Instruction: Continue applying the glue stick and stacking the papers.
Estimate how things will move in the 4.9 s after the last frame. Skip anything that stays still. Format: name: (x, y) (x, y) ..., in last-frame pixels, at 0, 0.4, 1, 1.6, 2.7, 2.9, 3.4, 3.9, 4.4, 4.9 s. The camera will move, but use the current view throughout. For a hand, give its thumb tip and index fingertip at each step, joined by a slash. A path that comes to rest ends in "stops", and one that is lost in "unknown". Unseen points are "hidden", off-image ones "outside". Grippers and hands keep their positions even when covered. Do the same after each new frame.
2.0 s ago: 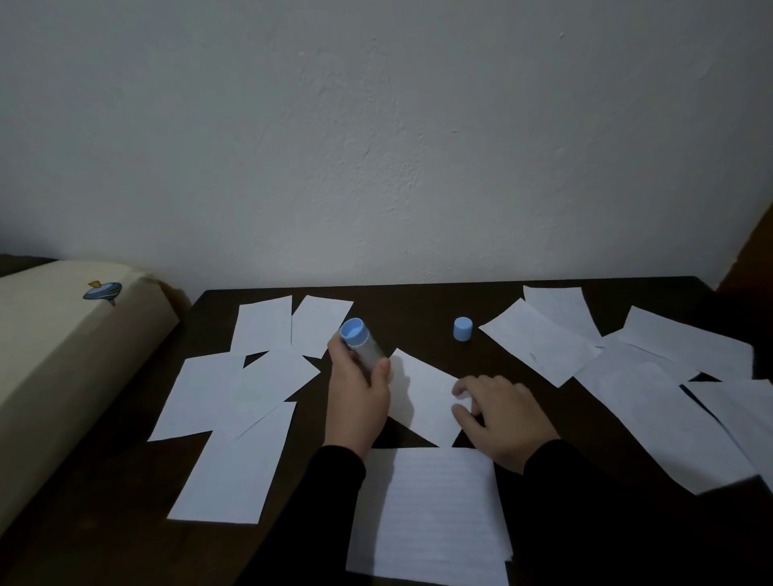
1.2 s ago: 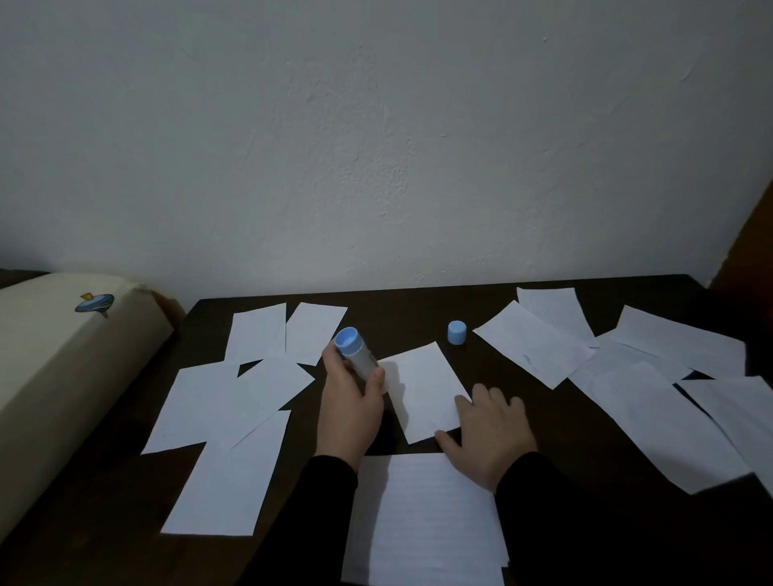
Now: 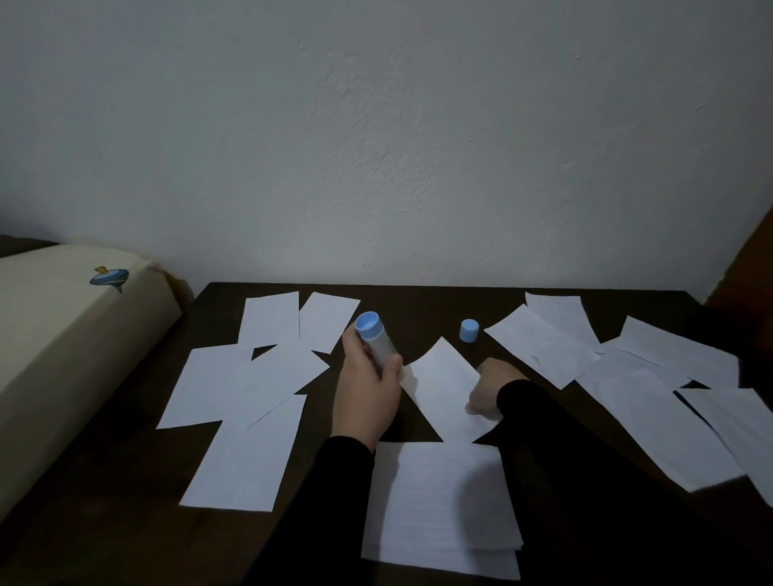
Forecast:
glue stick with blue base: (379, 343) (404, 346) (450, 372) (459, 380) (381, 361) (366, 363) (374, 361) stops
white paper sheet: (448, 390) (460, 393) (466, 379) (459, 353) (452, 386) (451, 387) (458, 397) (477, 394) (488, 396) (498, 411)
white lined paper sheet: (543, 346) (543, 346) (543, 346) (543, 346) (543, 346) (543, 346) (543, 346) (543, 346) (542, 342) (503, 334)
left hand: (400, 356)/(363, 318) (422, 360)/(387, 320) (461, 390)/(438, 341) (459, 397)/(458, 349) (398, 359)/(381, 356) (379, 363)/(363, 358) (423, 359)/(421, 353) (453, 408)/(435, 381) (449, 405)/(440, 374) (457, 375)/(445, 349)
right hand: (471, 403)/(482, 386) (494, 396)/(496, 403) (478, 390)/(486, 388) (474, 413)/(473, 377) (451, 407)/(461, 376) (458, 400)/(457, 369) (458, 397)/(472, 383) (548, 357)/(573, 344) (549, 362)/(577, 341) (539, 345)/(544, 311)

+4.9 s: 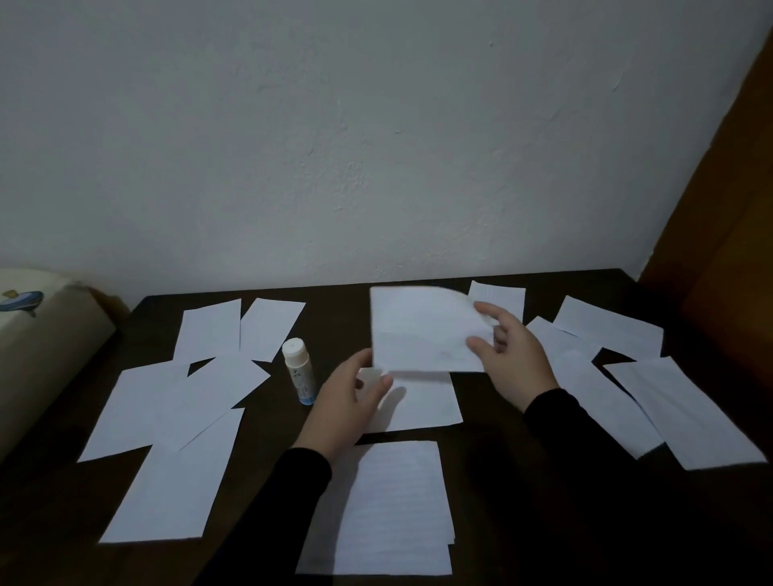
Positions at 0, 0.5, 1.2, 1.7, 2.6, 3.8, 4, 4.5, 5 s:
glue stick with blue base: (301, 372) (301, 372) (301, 372) (301, 372) (301, 372) (301, 372) (300, 367) (273, 372) (270, 381)
white lined paper sheet: (429, 330) (403, 377) (407, 394) (402, 389) (403, 395) (397, 395) (397, 390) (374, 435) (365, 476)
left hand: (391, 374)/(381, 348) (371, 379)/(364, 383) (371, 395)/(355, 380) (406, 398)/(402, 366) (373, 414)/(356, 384) (315, 379)/(299, 363) (313, 372)/(295, 356) (288, 370)/(268, 353) (289, 381)/(268, 362)
right hand: (470, 336)/(474, 302) (445, 372)/(455, 375) (443, 389)/(459, 390) (406, 398)/(400, 366) (428, 415)/(439, 381) (414, 389)/(429, 347) (418, 376)/(423, 346) (394, 414)/(391, 391) (369, 456)/(360, 415)

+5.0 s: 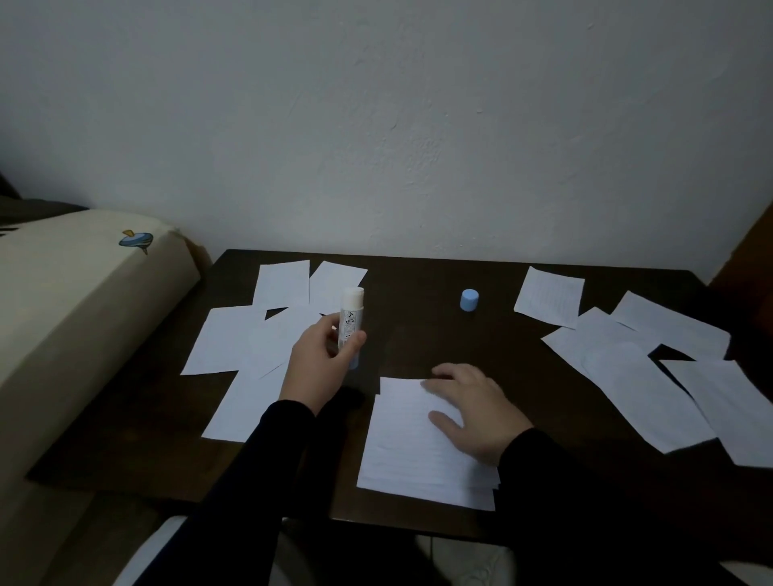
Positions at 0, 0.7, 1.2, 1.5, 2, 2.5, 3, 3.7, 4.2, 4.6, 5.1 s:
glue stick with blue base: (350, 325) (321, 321) (245, 315) (231, 316) (232, 316) (260, 306) (323, 315) (375, 317) (418, 335) (422, 350) (426, 333)
white lined paper sheet: (425, 417) (442, 419) stops
white paper sheet: (244, 406) (244, 406) (244, 406) (259, 404) (252, 407) (269, 399) (364, 344) (445, 332) (458, 335) (454, 333) (470, 317)
white paper sheet: (278, 338) (278, 338) (278, 338) (278, 338) (278, 338) (303, 320) (360, 313) (353, 310) stops
left hand: (362, 330)/(343, 312) (332, 324)/(311, 307) (254, 315)/(238, 305) (237, 314)/(223, 307) (239, 314)/(226, 307) (269, 306)/(254, 299) (331, 315)/(321, 311) (378, 318)/(372, 326) (420, 339)/(417, 353) (425, 356)/(420, 371) (435, 339)/(419, 329)
right hand: (427, 404)/(419, 370) (392, 407)/(391, 381) (299, 368)/(312, 353) (284, 376)/(308, 349) (291, 377)/(306, 356) (319, 369)/(326, 345) (417, 333)/(420, 312) (480, 351)/(488, 333) (472, 358)/(489, 344) (470, 359)/(477, 352) (474, 377)/(474, 359)

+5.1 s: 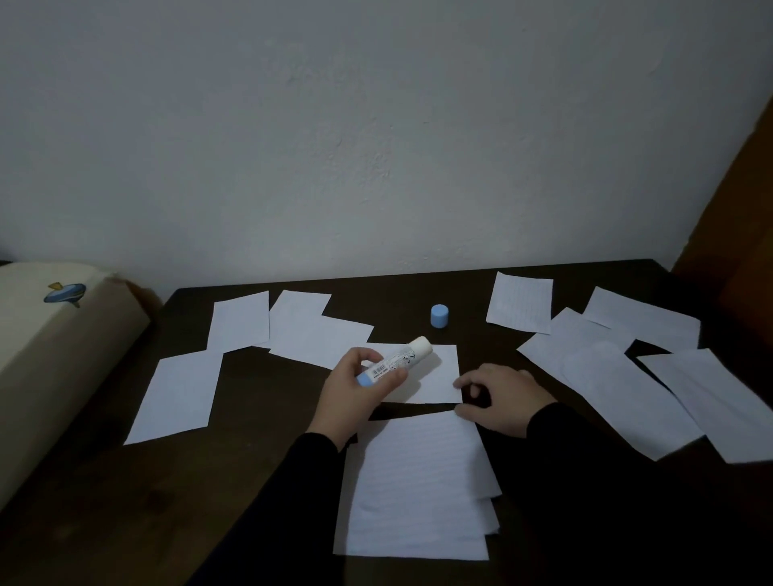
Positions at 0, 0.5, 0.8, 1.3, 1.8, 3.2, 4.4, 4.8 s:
glue stick with blue base: (395, 362) (417, 356) (434, 362) (437, 363) (374, 357) (345, 328) (418, 360) (430, 372)
white paper sheet: (423, 377) (423, 377) (423, 377) (423, 377) (423, 377) (411, 363) stops
left hand: (405, 369)/(387, 358) (422, 344)/(425, 348) (447, 371)/(434, 335) (445, 376)/(446, 342) (384, 370)/(379, 340) (359, 335)/(338, 308) (432, 376)/(421, 348) (434, 389)/(440, 361)
right hand: (452, 402)/(450, 380) (456, 392)/(448, 358) (455, 393)/(447, 358) (457, 391)/(446, 364) (459, 391)/(443, 356) (442, 345)/(452, 349) (436, 389)/(432, 354) (437, 399)/(432, 369)

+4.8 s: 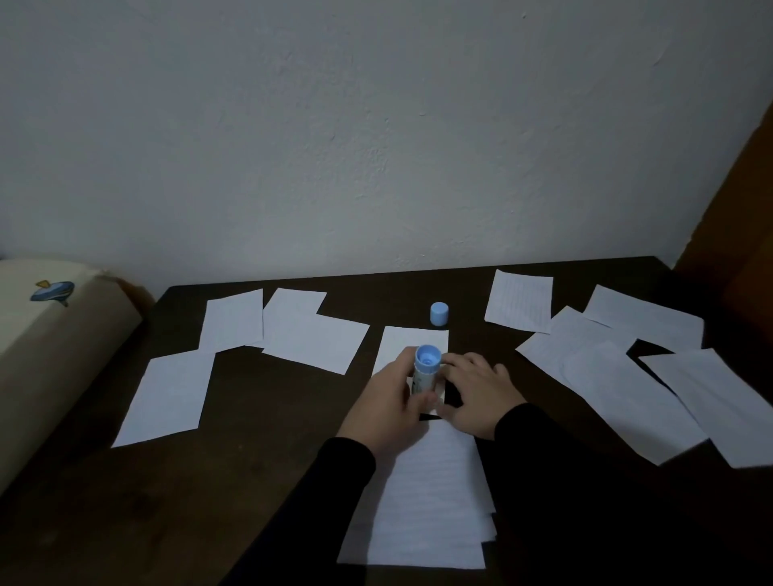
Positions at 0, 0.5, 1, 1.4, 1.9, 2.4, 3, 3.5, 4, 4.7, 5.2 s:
glue stick with blue base: (425, 373) (377, 365) (329, 345) (334, 341) (335, 337) (339, 334) (357, 330) (421, 358) (457, 372) (399, 373) (356, 360)
white paper sheet: (406, 348) (406, 348) (406, 348) (406, 348) (389, 377) (390, 373) (401, 346) (439, 377) (419, 381) stops
left hand: (429, 391)/(436, 362) (385, 378)/(383, 346) (347, 351)/(326, 327) (352, 349)/(333, 322) (351, 347)/(334, 321) (356, 343)/(338, 314) (375, 339)/(353, 308) (440, 372)/(423, 343) (473, 387)/(462, 351) (408, 390)/(409, 353) (376, 367)/(357, 347)
right hand: (433, 401)/(428, 369) (434, 403)/(426, 365) (409, 347)/(417, 332) (409, 355)/(424, 338) (415, 359)/(432, 332) (415, 353)/(428, 333) (461, 325)/(460, 325) (460, 371)/(467, 377) (466, 402)/(455, 366) (469, 407)/(456, 367) (467, 409)/(454, 368)

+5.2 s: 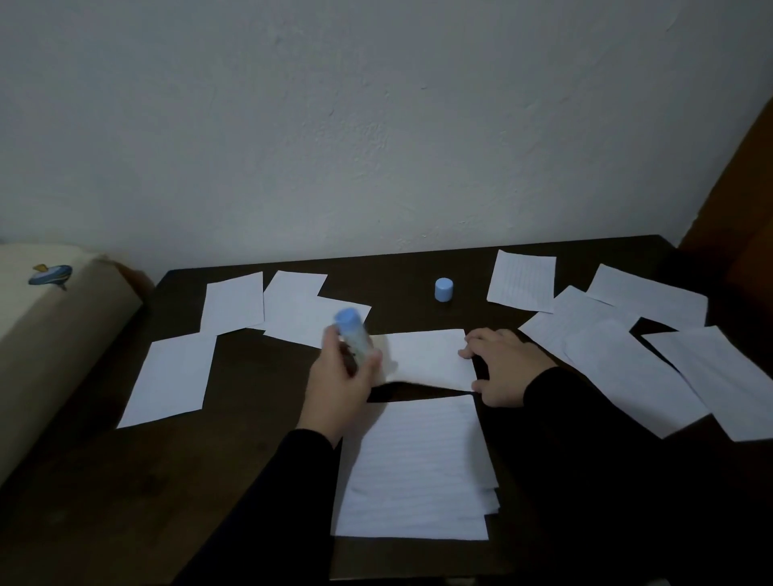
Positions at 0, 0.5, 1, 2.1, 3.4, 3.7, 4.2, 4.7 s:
glue stick with blue base: (359, 340) (331, 326) (339, 314) (425, 339) (354, 316) (365, 331) (336, 341) (336, 338)
left hand: (378, 347)/(359, 327) (344, 315)/(318, 306) (352, 306)/(330, 296) (443, 352)/(430, 322) (372, 322)/(357, 290) (378, 343)/(358, 314) (352, 341)/(340, 341) (355, 347)/(333, 331)
right hand: (470, 387)/(456, 348) (439, 342)/(441, 322) (445, 355)/(448, 335) (457, 366)/(447, 342) (453, 375)/(443, 351) (427, 368)/(451, 341) (427, 369)/(451, 336) (429, 370)/(441, 345)

